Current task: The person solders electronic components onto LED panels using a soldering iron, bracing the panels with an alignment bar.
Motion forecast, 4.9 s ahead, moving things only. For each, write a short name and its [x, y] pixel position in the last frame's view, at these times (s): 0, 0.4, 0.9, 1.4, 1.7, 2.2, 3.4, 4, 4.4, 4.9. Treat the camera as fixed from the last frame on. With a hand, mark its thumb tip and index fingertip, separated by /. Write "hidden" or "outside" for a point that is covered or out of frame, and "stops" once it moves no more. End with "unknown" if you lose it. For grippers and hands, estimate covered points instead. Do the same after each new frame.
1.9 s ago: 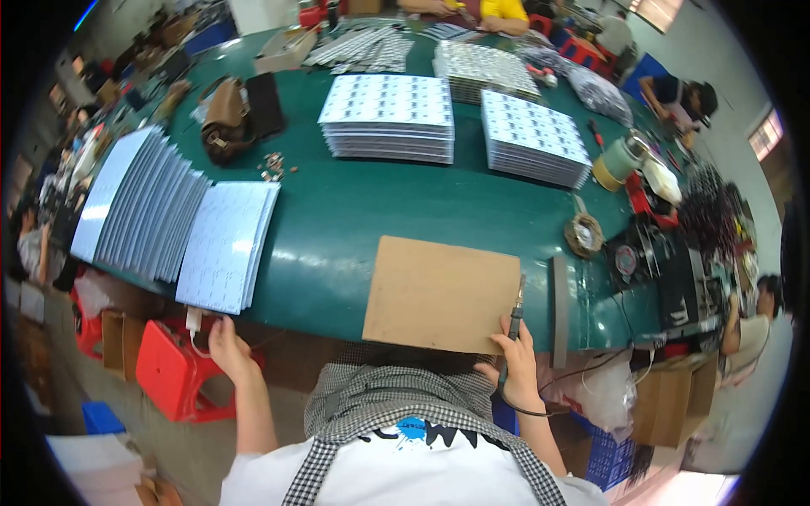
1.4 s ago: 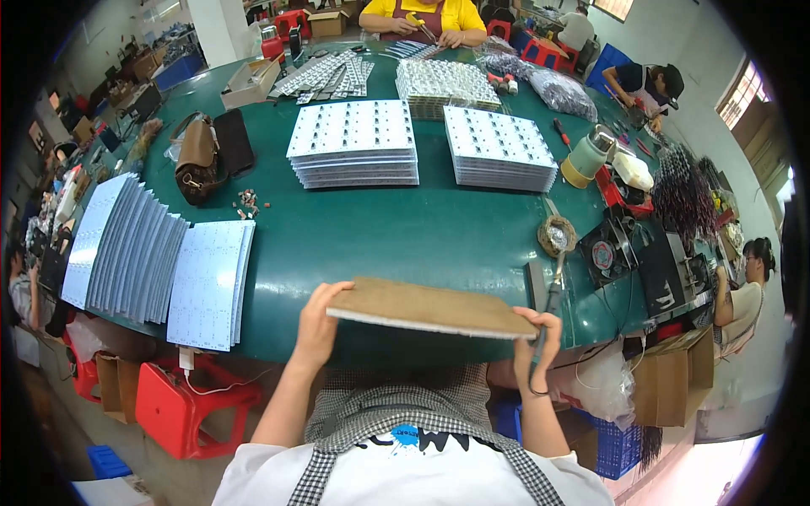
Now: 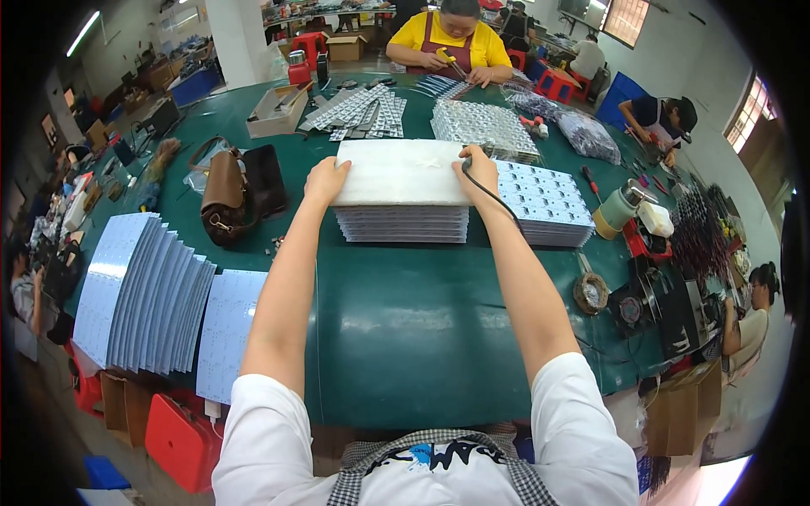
soldering iron: [467, 163] [460, 164] [458, 164] [613, 120] [587, 228] [532, 348] [655, 441] [559, 343] [515, 350] [571, 371]
cardboard-backed white foam pad: [401, 172] [397, 174] [395, 174] [455, 104] [554, 347] [478, 426] [409, 363] stops
dark metal alignment bar: [576, 370] [576, 370] [576, 370] [576, 370] [576, 370] [576, 370] [576, 370] [538, 366] [500, 369] [503, 373]
left hand: [348, 162]/[334, 161] [346, 164]/[330, 170] [344, 163]/[329, 171] [351, 93]/[365, 98] [453, 418]/[466, 335] [410, 374]/[432, 380] [454, 396]/[463, 374] [446, 400]/[461, 378] [451, 401]/[465, 379] [424, 422]/[417, 377]
right hand: [451, 164]/[460, 155] [448, 166]/[460, 161] [451, 166]/[460, 160] [568, 101]/[587, 92] [699, 340]/[699, 307] [537, 372]/[531, 371] [635, 420]/[648, 410] [532, 371]/[548, 367] [492, 373]/[506, 369] [543, 405]/[559, 383]

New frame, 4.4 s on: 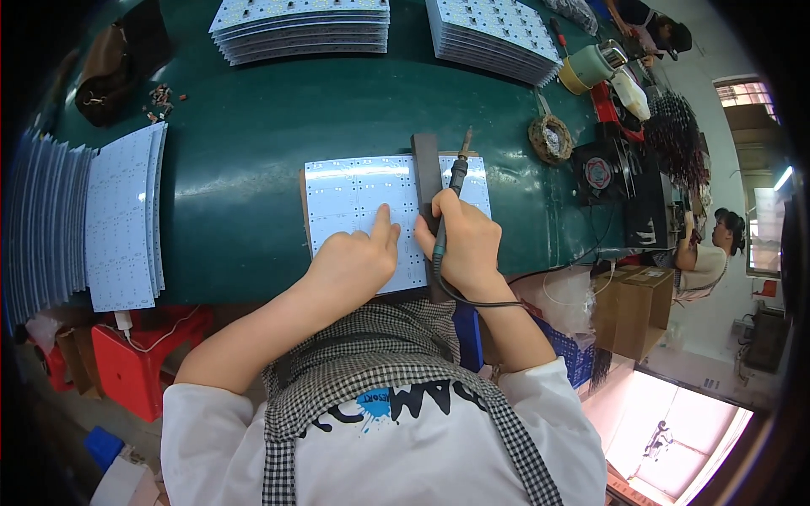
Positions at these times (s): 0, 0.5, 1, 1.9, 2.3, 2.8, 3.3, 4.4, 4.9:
soldering iron: [453, 190] [526, 230] [503, 238] [453, 190] [453, 189] [497, 273] [588, 239] [553, 212] [537, 225]
cardboard-backed white foam pad: [304, 209] [310, 198] [380, 290] [483, 242] stops
thin solder wire: hidden hidden hidden hidden hidden hidden hidden [438, 168] [473, 181]
left hand: [370, 257]/[387, 226] [335, 288]/[317, 225] [321, 298]/[290, 224] [366, 262]/[375, 231] [383, 265]/[380, 232] [446, 331]/[459, 280] [213, 251]/[214, 243] [421, 164]/[425, 157] [462, 187]/[456, 185]
right hand: [422, 219]/[440, 215] [489, 269]/[510, 242] [462, 279]/[490, 260] [409, 219]/[433, 209] [409, 220]/[436, 210] [436, 318]/[470, 317] [608, 273]/[577, 243] [544, 216]/[558, 202] [539, 222]/[535, 212]

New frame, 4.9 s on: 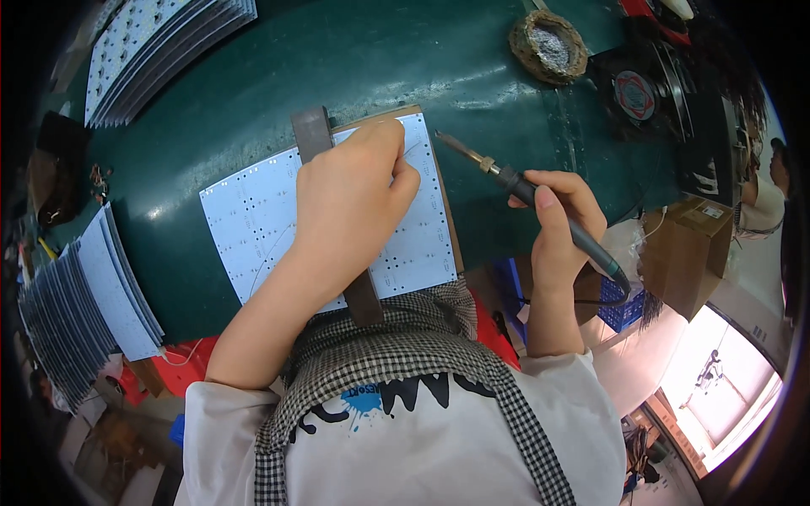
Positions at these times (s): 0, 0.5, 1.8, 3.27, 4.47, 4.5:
soldering iron: [532, 196] [513, 189] [527, 216] [511, 257] [583, 137] [579, 144]
thin solder wire: [415, 145] [410, 132] hidden [424, 201] hidden hidden
left hand: [398, 161]/[387, 161] [395, 153]/[386, 150] [402, 171]/[400, 167] [414, 214]/[415, 205] [415, 235]/[411, 227] [415, 242]/[413, 235]
right hand: [534, 192]/[529, 174] [513, 177]/[507, 162] [523, 208]/[520, 191] [512, 258]/[512, 241] [565, 129]/[590, 107] [564, 136]/[588, 113]

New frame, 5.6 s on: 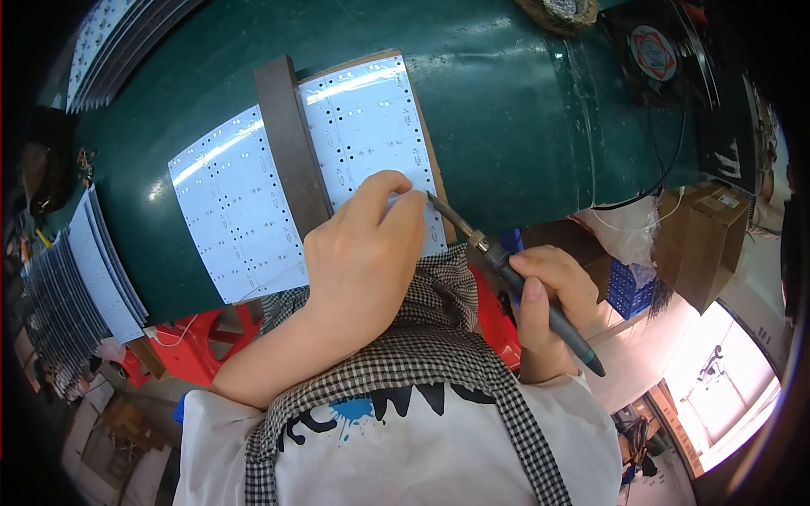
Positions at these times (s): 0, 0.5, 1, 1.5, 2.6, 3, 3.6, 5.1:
soldering iron: [509, 272] [517, 299] [509, 307] [616, 155] [431, 164] [435, 175] [436, 184] [463, 236]
thin solder wire: [418, 197] [424, 216] [430, 234] hidden [316, 102] [326, 110] [307, 150] [322, 195]
left hand: [405, 213]/[409, 202] [414, 247]/[415, 238] [409, 244]/[412, 236] [356, 237]/[353, 233] [309, 119]/[303, 113] [314, 123]/[309, 119] [312, 156]/[304, 147] [327, 197]/[319, 184]
right hand: [523, 278]/[518, 259] [533, 303]/[528, 284] [521, 309]/[518, 291] [603, 144]/[622, 128] [430, 148]/[421, 127] [440, 166]/[429, 144] [442, 174]/[434, 153] [471, 230]/[464, 206]

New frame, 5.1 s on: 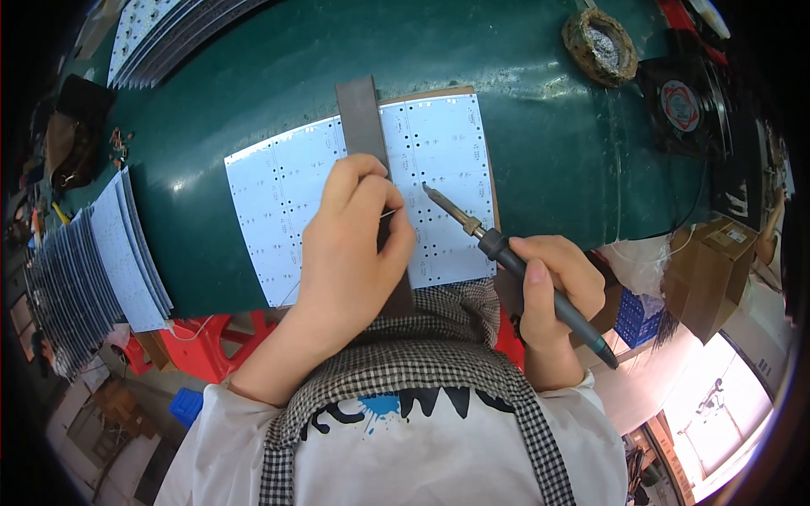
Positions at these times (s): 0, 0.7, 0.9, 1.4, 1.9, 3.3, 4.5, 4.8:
soldering iron: [516, 263] [499, 281] [509, 292] [499, 304] [507, 330] [622, 146] [417, 217] [426, 245]
thin solder wire: [389, 213] [410, 205] [391, 239] [414, 229] [405, 274] hidden [338, 142] [341, 169]
left hand: [392, 215]/[388, 202] [395, 212]/[394, 205] [394, 239]/[392, 229] [403, 243]/[401, 239] [403, 275]/[402, 267] [139, 250]/[137, 248] [325, 150]/[323, 147] [331, 181]/[324, 174]
right hand: [523, 258]/[519, 237] [502, 276]/[500, 257] [514, 288]/[511, 269] [501, 301]/[500, 283] [511, 327]/[511, 310] [614, 124]/[638, 106] [424, 206]/[414, 187] [435, 237]/[427, 214]

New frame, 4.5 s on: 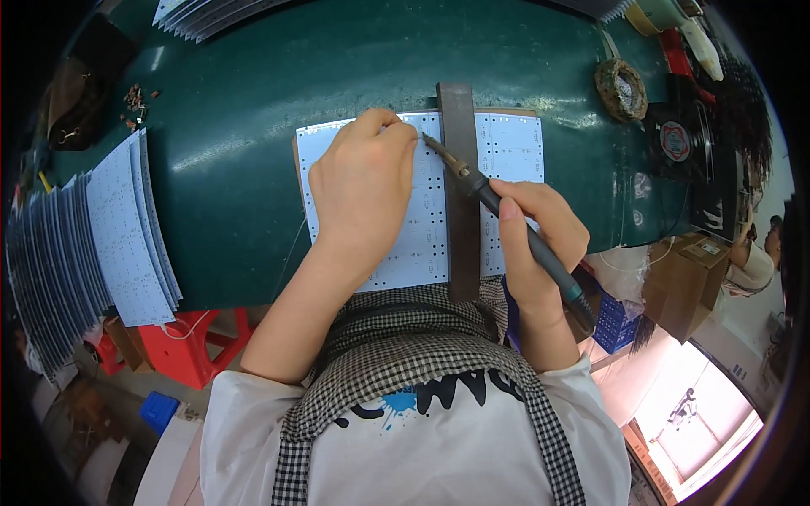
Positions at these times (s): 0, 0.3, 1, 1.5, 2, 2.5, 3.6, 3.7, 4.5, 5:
soldering iron: [500, 211] [506, 235] [505, 264] [500, 271] [507, 298] [498, 308] [495, 338] [525, 335] [492, 216] [448, 198]
thin solder wire: [419, 137] [419, 162] [419, 190] [420, 199] [421, 229] [424, 233] [425, 264] [408, 263] [257, 258] [263, 254]
left hand: [405, 142]/[401, 139] [407, 172]/[401, 164] [406, 198]/[404, 190] [410, 209]/[407, 201] [412, 235]/[408, 226] [414, 241]/[413, 235] [412, 270]/[414, 262] [402, 269]/[401, 262] [343, 158]/[339, 152] [347, 147]/[342, 143]
right hand: [504, 203]/[502, 185] [513, 229]/[511, 209] [508, 257]/[508, 239] [505, 267]/[502, 250] [509, 291]/[508, 275] [501, 305]/[499, 287] [502, 334]/[504, 318] [537, 332]/[541, 316] [513, 216]/[509, 192] [449, 189]/[445, 169]

